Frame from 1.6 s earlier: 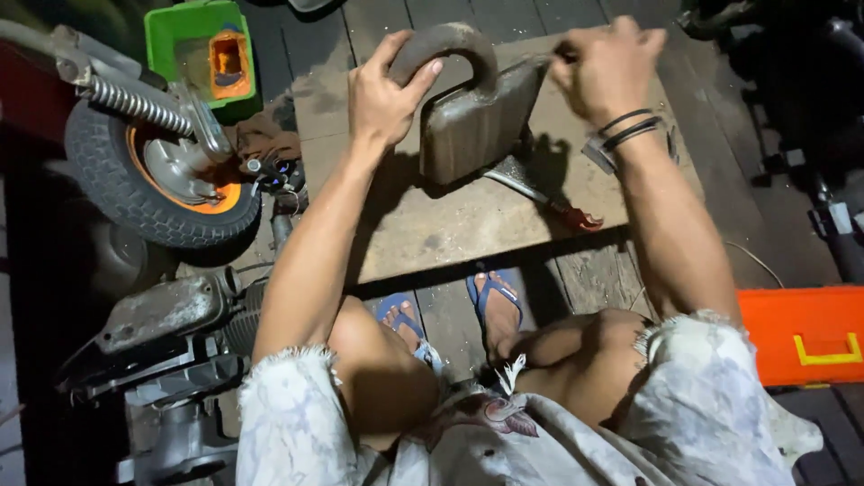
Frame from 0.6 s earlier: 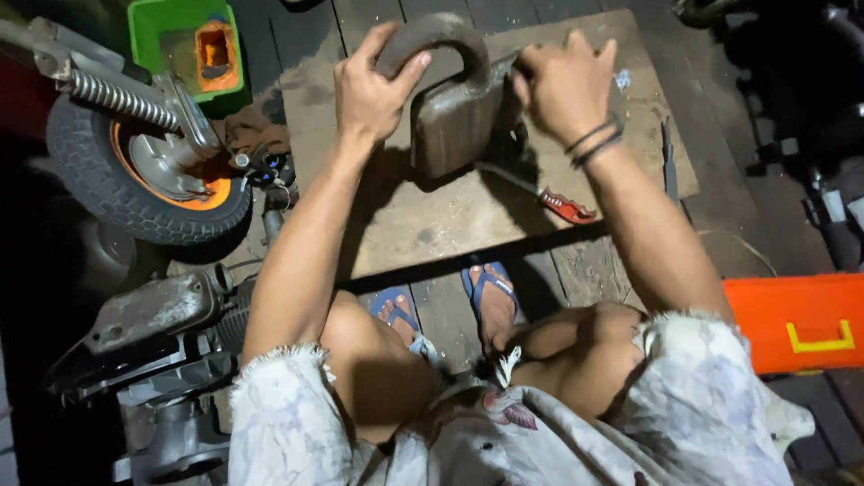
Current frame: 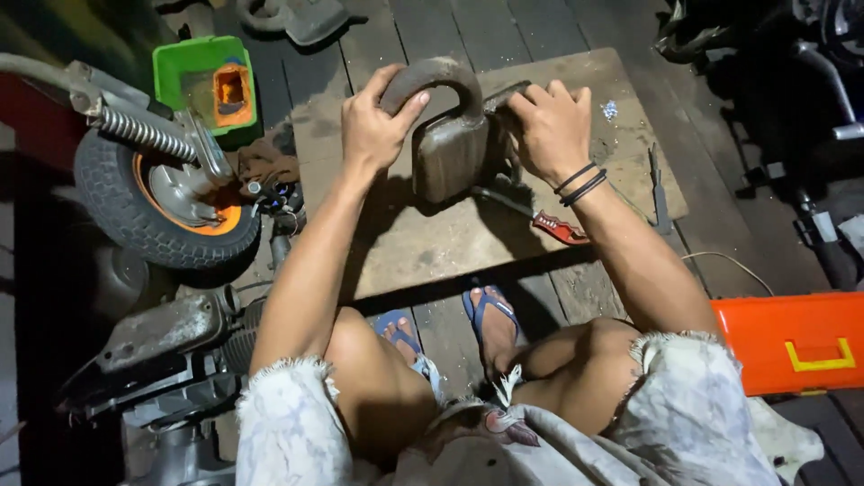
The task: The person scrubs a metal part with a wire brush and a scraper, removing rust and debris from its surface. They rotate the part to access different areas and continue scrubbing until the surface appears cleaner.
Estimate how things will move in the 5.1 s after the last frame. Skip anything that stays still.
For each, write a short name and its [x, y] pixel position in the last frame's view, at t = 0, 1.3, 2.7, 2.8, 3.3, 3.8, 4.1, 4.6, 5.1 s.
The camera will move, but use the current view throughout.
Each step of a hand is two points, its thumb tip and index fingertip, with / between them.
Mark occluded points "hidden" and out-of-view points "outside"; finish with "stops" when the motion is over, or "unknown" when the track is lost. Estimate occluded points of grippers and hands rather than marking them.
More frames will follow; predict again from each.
rusty metal muffler with curved pipe: [454, 149] [470, 106] [467, 107] stops
small piece of sandpaper: [502, 113] [572, 105] [488, 110] [486, 123] [482, 125] [484, 117] [487, 122] [489, 115] [486, 127]
left hand: [424, 96]/[404, 67] [476, 116]/[433, 90] [465, 142]/[442, 124] stops
right hand: [509, 105]/[517, 116] [558, 101]/[557, 108] [490, 126]/[498, 127] [492, 132]/[499, 132] [490, 136]/[497, 132] [489, 129]/[498, 129] [487, 129]/[501, 132] [492, 128]/[505, 129] [491, 138]/[505, 139]

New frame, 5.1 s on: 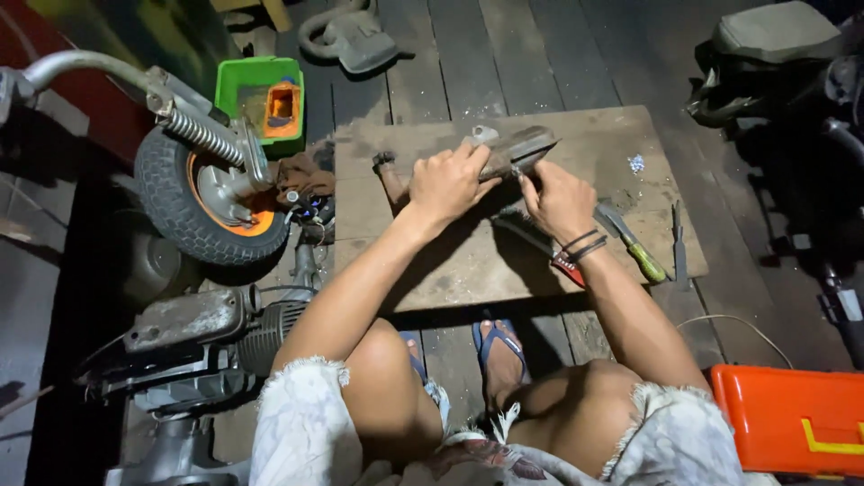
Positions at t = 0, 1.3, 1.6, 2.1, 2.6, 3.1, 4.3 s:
rusty metal muffler with curved pipe: [504, 153] [507, 152] [507, 153] [506, 158] [497, 179] stops
small piece of sandpaper: [520, 169] [524, 168] [555, 153] [564, 161] [544, 188] [530, 197] hidden
left hand: [500, 184]/[482, 162] [499, 188]/[480, 169] [495, 181]/[477, 164] [504, 188]/[480, 158] [505, 238]/[484, 214] [497, 248]/[488, 229] [495, 250]/[489, 226]
right hand: [524, 179]/[537, 182] [523, 179]/[534, 182] [549, 158]/[556, 159] [554, 158]/[566, 168] [550, 186]/[555, 185] [535, 202]/[540, 195] [530, 201]/[535, 197]

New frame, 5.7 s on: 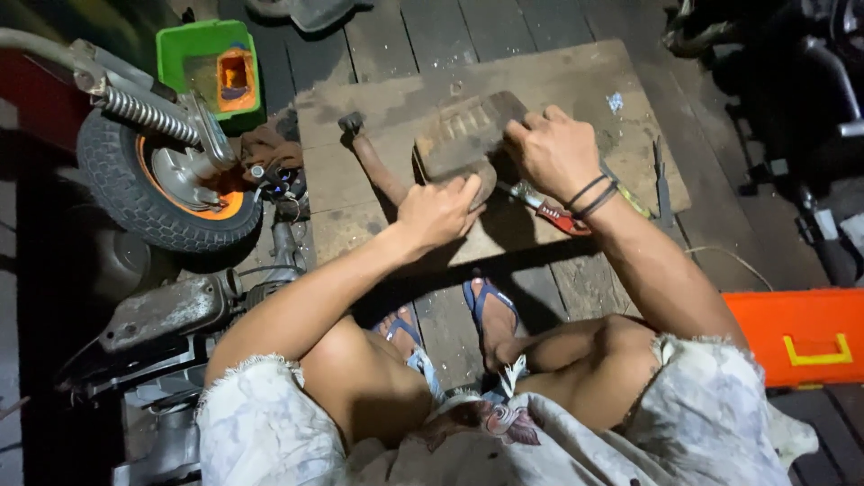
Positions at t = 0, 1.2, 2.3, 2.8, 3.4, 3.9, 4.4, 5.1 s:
right hand: [518, 141]/[521, 143] [506, 156]/[511, 149] [519, 145]/[520, 145] [516, 151]/[517, 152] [522, 150]/[519, 151] stops

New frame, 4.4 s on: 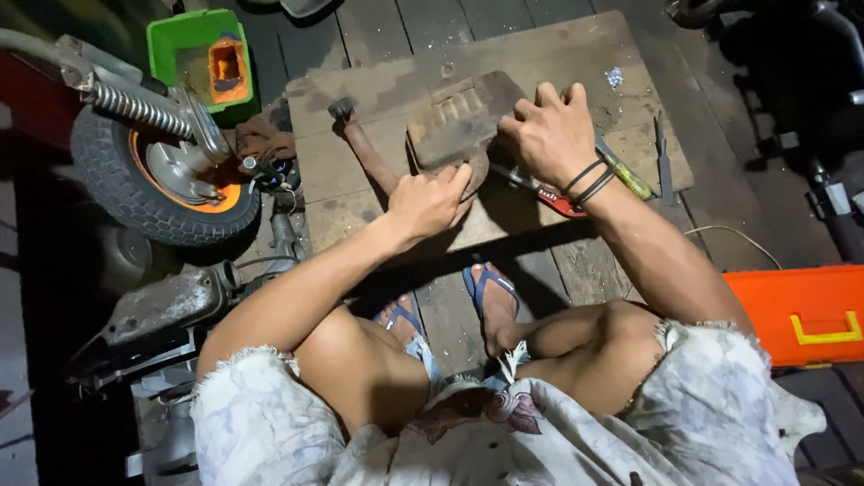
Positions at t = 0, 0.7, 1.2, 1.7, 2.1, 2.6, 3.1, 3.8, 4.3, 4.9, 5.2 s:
rusty metal muffler with curved pipe: [462, 120] [461, 123] [461, 125] [464, 125] [464, 122] [466, 128] [468, 123] [473, 125] [473, 142] stops
red-handled wire brush: [536, 188] [536, 188] [536, 188] [536, 188] [536, 188] [536, 188] [533, 189] [627, 141] [641, 146] stops
small piece of sandpaper: hidden hidden hidden hidden hidden hidden [572, 159] hidden hidden [491, 187] [493, 186]
left hand: [474, 198]/[461, 176] [471, 202]/[462, 181] [469, 207]/[462, 182] [474, 202]/[461, 179] [473, 205]/[462, 179] [469, 205]/[458, 186] [469, 200]/[458, 173] [468, 215]/[454, 189] [479, 238]/[458, 213] stops
right hand: [517, 134]/[516, 133] [516, 129]/[516, 134] [511, 138]/[507, 141] [519, 145]/[521, 141] [523, 147]/[518, 145] [530, 140]/[523, 130] [559, 181]/[574, 165] [630, 181]/[656, 181] [656, 159]/[665, 161] [498, 195]/[507, 188] [503, 193]/[504, 185]

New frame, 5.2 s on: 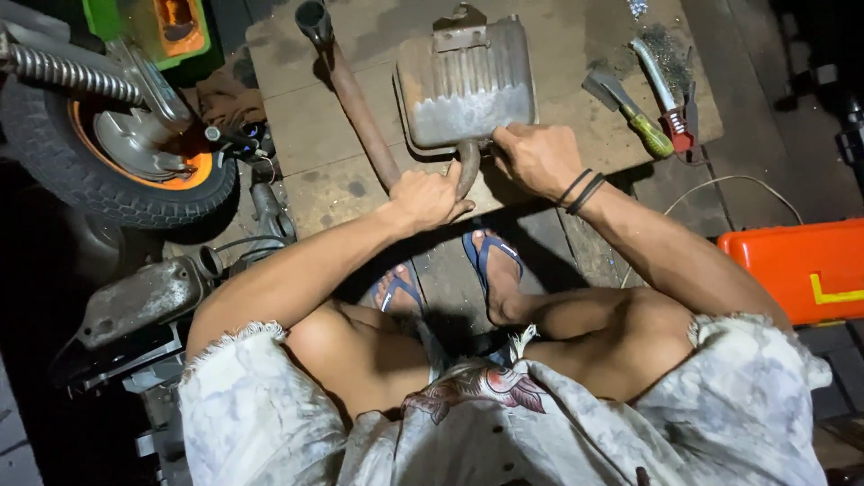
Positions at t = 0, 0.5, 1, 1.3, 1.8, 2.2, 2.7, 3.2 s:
small piece of sandpaper: [491, 144] [491, 144] [491, 143] [494, 140] [487, 138] [501, 143] [506, 134] [532, 128]
right hand: [503, 153]/[504, 143] [512, 146]/[509, 138] [500, 158]/[507, 146] [506, 149]/[519, 142] [499, 147]/[514, 144] [502, 146]/[517, 143] [507, 144]/[518, 134] [538, 141]/[553, 136]

